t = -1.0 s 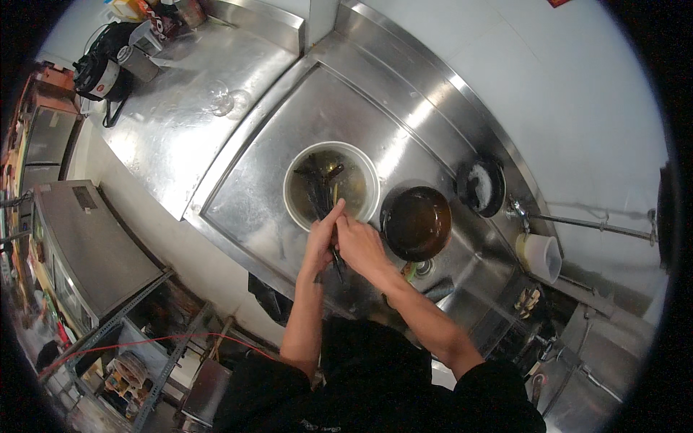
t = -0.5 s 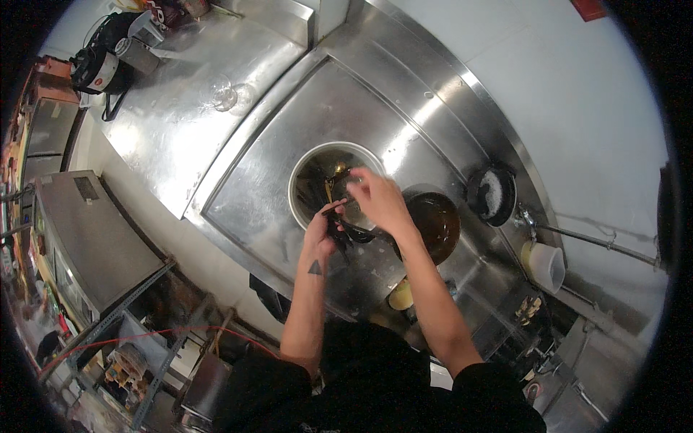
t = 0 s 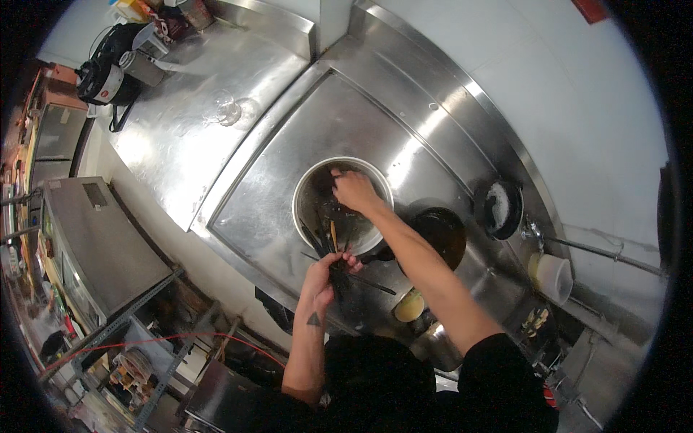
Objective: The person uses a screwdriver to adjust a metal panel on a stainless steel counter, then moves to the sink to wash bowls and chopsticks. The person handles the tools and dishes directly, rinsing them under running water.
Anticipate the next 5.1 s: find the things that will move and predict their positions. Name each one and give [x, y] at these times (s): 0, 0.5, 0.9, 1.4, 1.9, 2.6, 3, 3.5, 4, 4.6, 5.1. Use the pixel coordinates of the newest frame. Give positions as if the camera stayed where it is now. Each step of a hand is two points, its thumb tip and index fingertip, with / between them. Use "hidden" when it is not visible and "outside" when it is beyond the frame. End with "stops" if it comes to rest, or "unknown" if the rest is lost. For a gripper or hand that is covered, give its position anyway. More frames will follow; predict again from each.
bundle of black chopsticks: [331, 258] [336, 243] [345, 251] [341, 265] [317, 245] [469, 285] [495, 312] [487, 311] [477, 313] [476, 317] [474, 325]
left hand: [340, 253]/[348, 249] [332, 218]/[345, 227] [351, 222]/[359, 233] [346, 239]/[356, 236] [327, 227]/[331, 237] [486, 282]/[475, 293] [511, 322]/[510, 319] [515, 309]/[511, 304] [474, 324]/[466, 320] [468, 331]/[464, 324] [471, 334]/[464, 331]
right hand: [334, 192]/[340, 181] [361, 198]/[362, 200] [357, 268]/[352, 258] [345, 288]/[339, 271] [338, 221]/[346, 215] [454, 306]/[450, 295] [487, 321]/[483, 306] [485, 308]/[487, 303] [493, 318]/[486, 302] [497, 310]/[495, 299] [504, 310]/[498, 298]

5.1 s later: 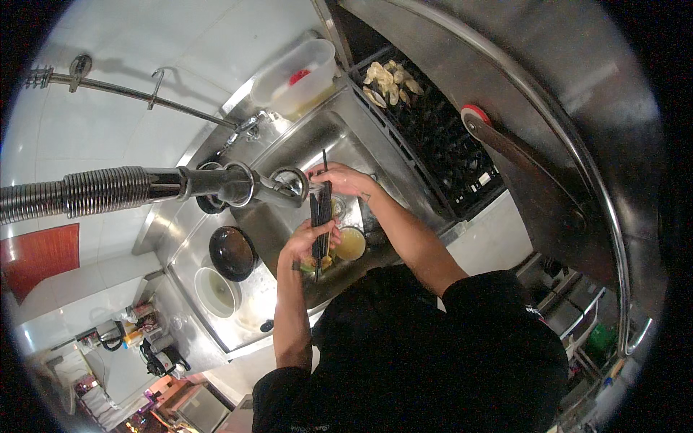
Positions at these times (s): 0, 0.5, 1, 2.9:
bundle of black chopsticks: [321, 220] [323, 220] [312, 182] hidden
left hand: [334, 223]/[337, 225] [337, 216]/[341, 214] [321, 172]/[324, 176] [300, 275]/[311, 266]
right hand: [312, 175]/[305, 176] [303, 168]/[299, 159] [340, 177]/[319, 191] [464, 100]/[474, 88]

